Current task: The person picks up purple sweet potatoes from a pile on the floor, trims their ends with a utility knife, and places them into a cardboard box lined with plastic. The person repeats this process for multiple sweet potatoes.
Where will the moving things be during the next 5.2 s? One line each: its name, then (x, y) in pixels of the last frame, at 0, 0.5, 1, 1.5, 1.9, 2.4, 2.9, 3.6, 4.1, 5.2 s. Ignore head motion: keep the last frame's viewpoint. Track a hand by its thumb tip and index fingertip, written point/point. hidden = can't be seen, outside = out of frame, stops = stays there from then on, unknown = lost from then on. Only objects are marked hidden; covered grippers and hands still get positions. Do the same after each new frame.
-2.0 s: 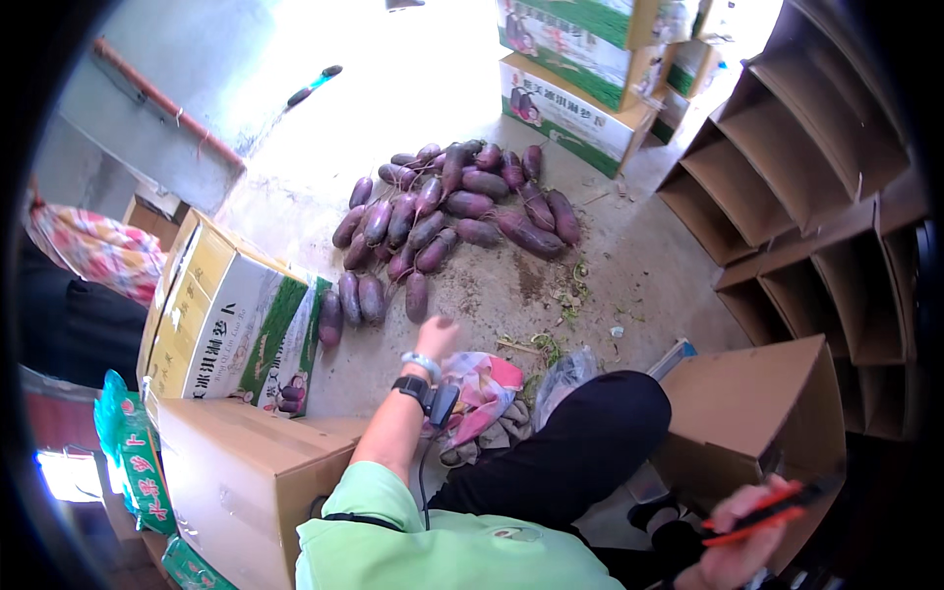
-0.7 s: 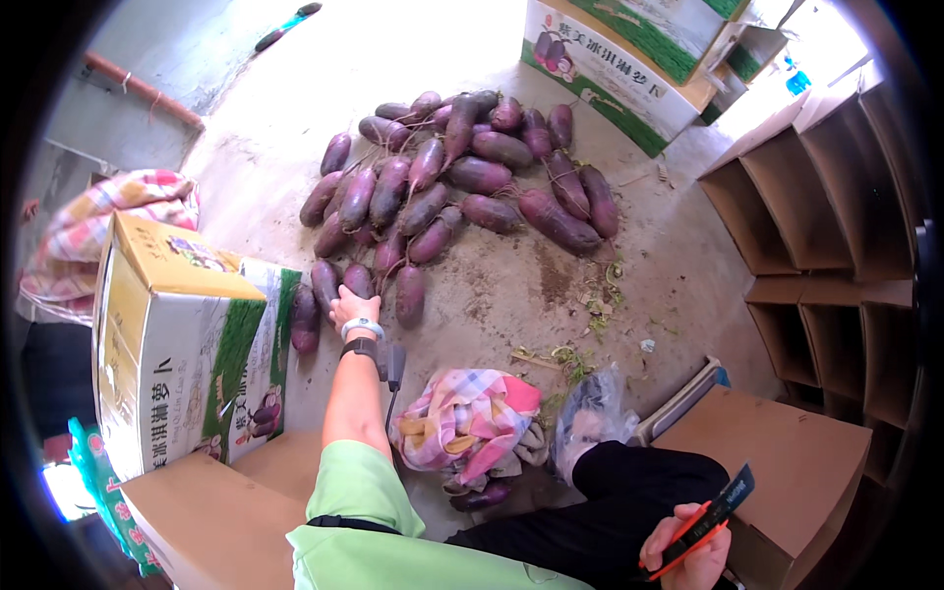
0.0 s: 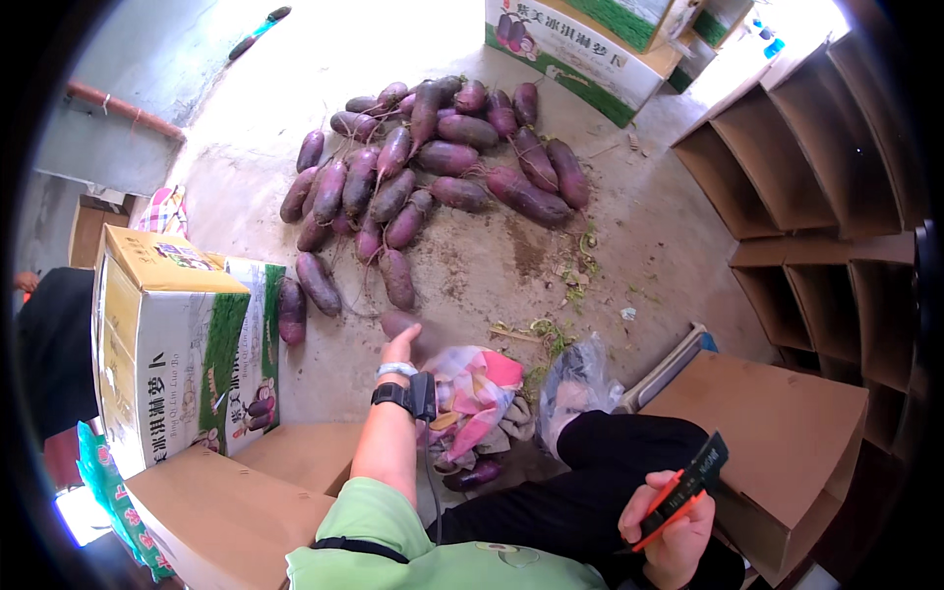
orange utility knife: (679, 494) (676, 493) (624, 489) (645, 492) (726, 412) (816, 571) (796, 564) (784, 571) (785, 568) outside
purple sweet potato: (410, 330) (420, 334) (556, 385) (649, 527) (589, 579) (822, 567) hidden (753, 457) hidden hidden
left hand: (412, 326)/(411, 328) (417, 315)/(408, 328) (455, 303)/(493, 284) (511, 354)/(574, 346) (430, 363)/(511, 337) (666, 466)/(664, 282) (807, 542)/(836, 500) (684, 439)/(695, 427) (730, 503)/(745, 490) (392, 276)/(369, 275)
right hand: (683, 522)/(653, 473) (674, 516)/(655, 474) (625, 516)/(650, 475) (639, 518)/(674, 481) (699, 442)/(727, 408) (803, 580)/(823, 564) (787, 569)/(791, 564) stops

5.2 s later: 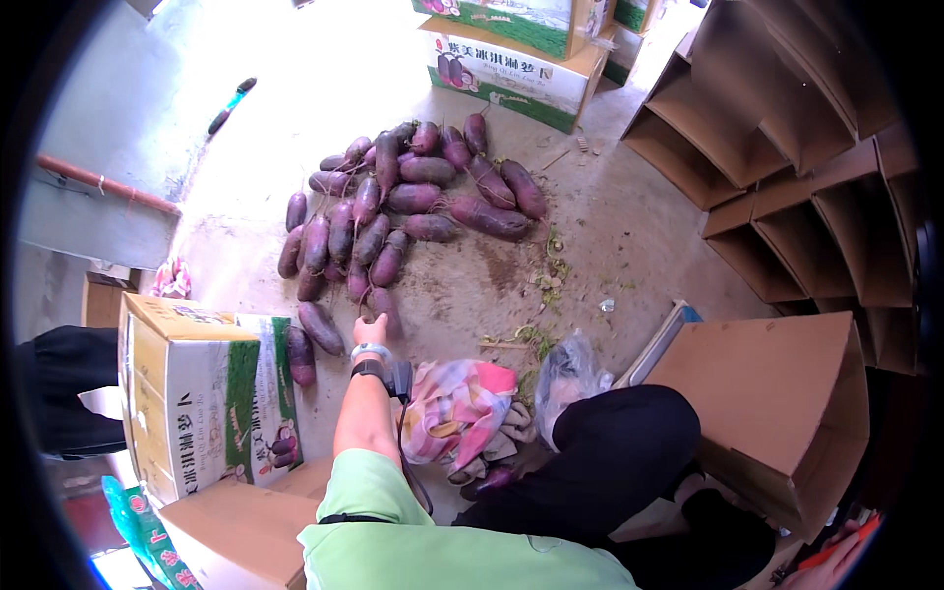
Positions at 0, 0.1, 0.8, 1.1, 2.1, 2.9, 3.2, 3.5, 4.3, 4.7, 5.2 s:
orange utility knife: (842, 538) (844, 541) (780, 497) (663, 451) (778, 487) (825, 538) (826, 540) (826, 543) (818, 566) (694, 463) (547, 413)
purple sweet potato: (382, 310) (384, 309) (465, 298) (558, 333) (532, 331) (778, 449) (715, 405) hidden hidden hidden hidden
clear plastic liner bag: hidden hidden hidden hidden (765, 445) (765, 445) (765, 445) (729, 423) (768, 436) stops
left hand: (383, 313)/(364, 316) (391, 307)/(367, 312) (438, 285)/(460, 281) (517, 308)/(564, 304) (505, 333)/(486, 276) (769, 462)/(783, 444) (706, 412)/(716, 406) (681, 390)/(686, 380) (780, 224)/(772, 160) (392, 354)/(379, 353) (323, 327)/(309, 338)

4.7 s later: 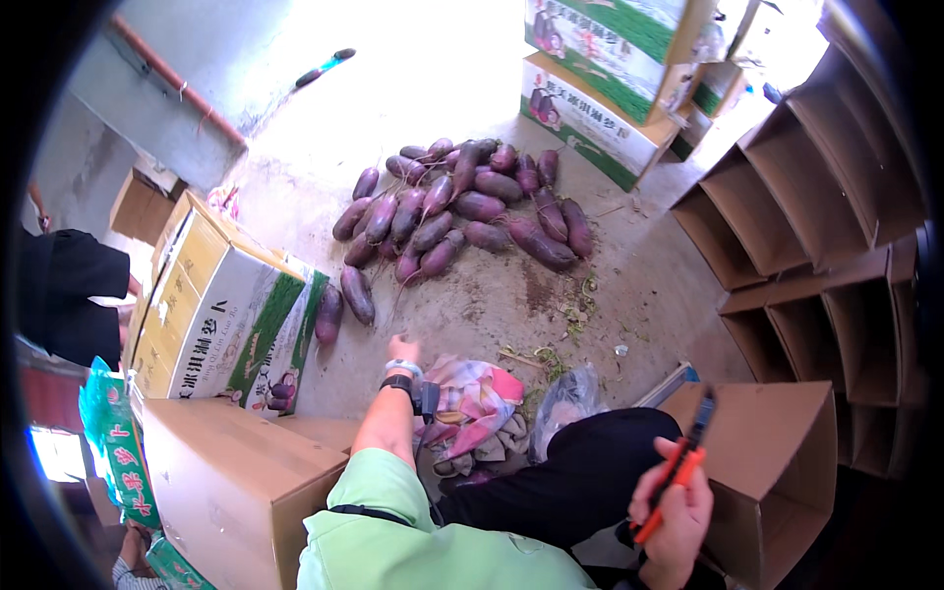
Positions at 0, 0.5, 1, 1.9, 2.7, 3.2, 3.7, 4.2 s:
orange utility knife: (679, 465) (563, 402) (538, 386) (589, 396) (595, 413) (635, 399) (798, 579) (774, 511)
purple sweet potato: (357, 294) (349, 287) (376, 302) (570, 309) (591, 362) (547, 327) (817, 365) (824, 386)
left hand: (409, 340)/(396, 335) (351, 297)/(333, 303) (371, 305)/(359, 308) (492, 270)/(526, 260) (491, 293)/(531, 280) (452, 271)/(500, 250) (828, 312)/(811, 295) (806, 312)/(813, 312)
right hand: (676, 483)/(665, 444) (554, 418)/(550, 394) (531, 414)/(534, 382) (582, 421)/(587, 392) (587, 435)/(615, 407) (627, 429)/(650, 397) (790, 574)/(807, 557) (758, 534)/(783, 500)

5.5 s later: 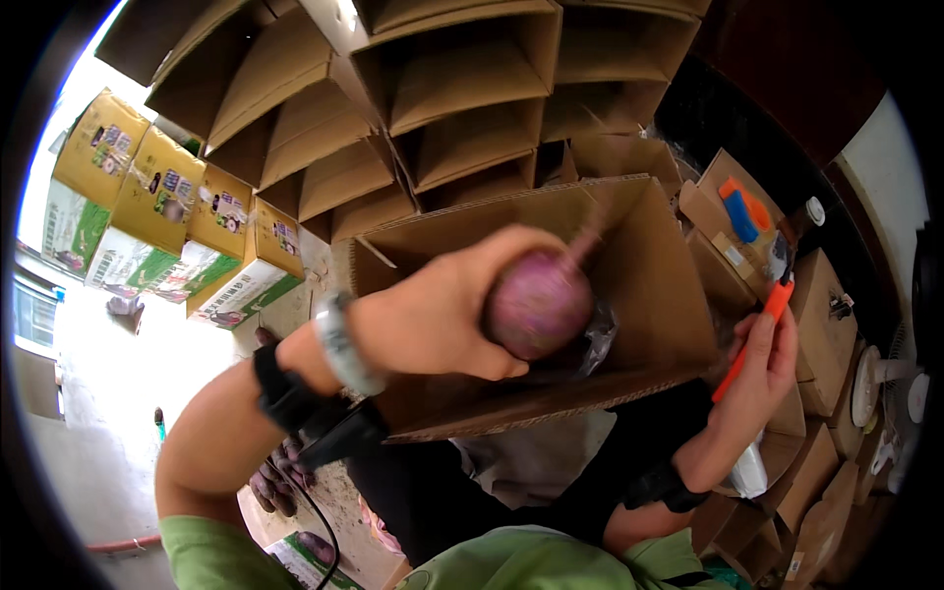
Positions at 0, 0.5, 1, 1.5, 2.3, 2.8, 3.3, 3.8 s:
orange utility knife: (773, 307) (763, 314) (764, 319) (762, 319) (760, 316) (754, 313) (761, 406) (347, 482)
purple sweet potato: (538, 304) (534, 336) hidden hidden hidden hidden hidden hidden
clear plastic liner bag: (587, 339) (587, 339) (553, 328) (567, 313) (535, 326) (536, 320) (466, 367) hidden
left hand: (517, 370)/(554, 256) (513, 354)/(543, 329) (518, 330)/(516, 308) (596, 363)/(605, 321) (452, 335)/(455, 333) (397, 345)/(394, 331) (245, 402)/(231, 371) (366, 517)/(355, 522)
right hand: (767, 312)/(771, 289) (767, 316)/(756, 294) (765, 327)/(761, 301) (762, 326)/(757, 299) (757, 323)/(749, 297) (747, 322)/(746, 294) (811, 406)/(802, 330) (343, 501)/(348, 466)

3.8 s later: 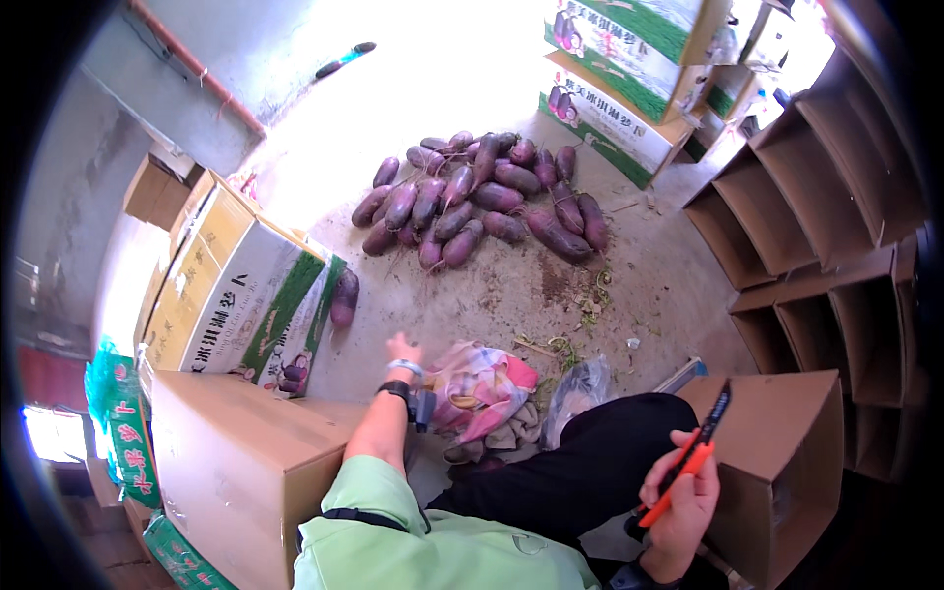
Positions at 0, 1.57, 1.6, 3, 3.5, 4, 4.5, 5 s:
orange utility knife: (690, 457) (637, 390) (637, 389) (639, 397) (635, 398) (632, 392) (631, 390) (633, 400)
purple sweet potato: (344, 296) (375, 279) (374, 279) (377, 279) (374, 280) (414, 297) (483, 293) (374, 94)
left hand: (420, 346)/(403, 332) (390, 292)/(374, 297) (398, 299)/(385, 304) (392, 342)/(375, 347) (379, 277)/(353, 293) (417, 299)/(414, 300) (474, 287)/(480, 285) (418, 198)/(415, 198)
right hand: (688, 474)/(682, 435) (636, 405)/(619, 391) (635, 405)/(618, 390) (636, 417)/(620, 396) (632, 412)/(620, 397) (625, 406)/(610, 394) (632, 402)/(614, 383) (634, 412)/(618, 392)

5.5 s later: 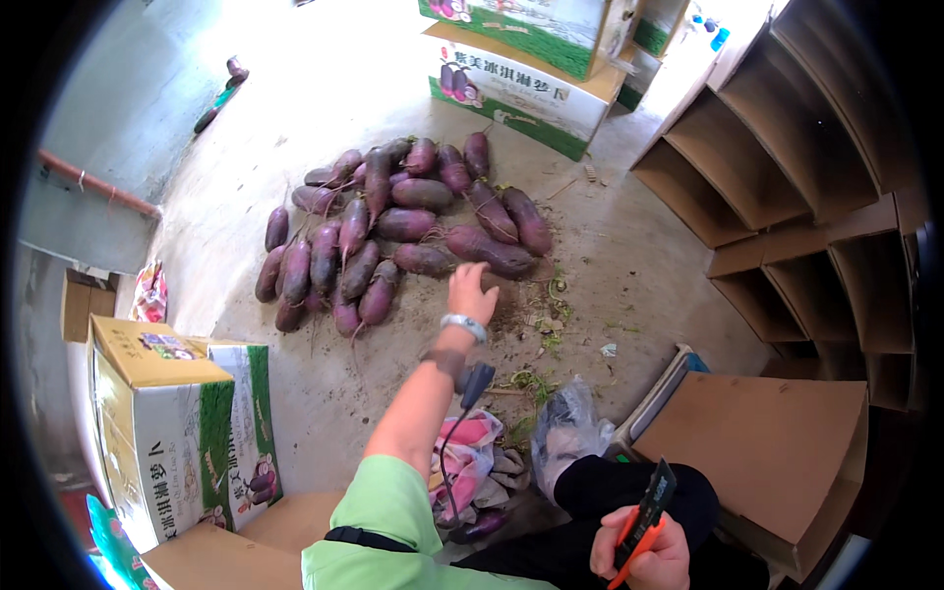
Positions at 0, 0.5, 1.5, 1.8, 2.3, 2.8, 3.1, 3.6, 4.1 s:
orange utility knife: (642, 527) (649, 525) (656, 515) (627, 515) (611, 535) (577, 543) (578, 532) (722, 550) hidden
long purple sweet potato: (490, 252) (495, 268) (506, 406) (506, 471) (479, 513) (496, 517) (496, 518) (440, 464) hidden
left hand: (491, 289)/(485, 266) (485, 263)/(492, 251) (508, 408)/(504, 366) (516, 463)/(502, 404) (451, 473)/(443, 446) (492, 490)/(469, 447) (494, 494)/(475, 447) (410, 427)/(427, 386) unknown
right hand: (647, 565)/(602, 518) (660, 565)/(604, 522) (671, 529)/(625, 502) (632, 525)/(605, 496) (602, 562)/(618, 514) (579, 568)/(598, 526) (591, 551)/(608, 507) (716, 577)/(737, 533) unknown

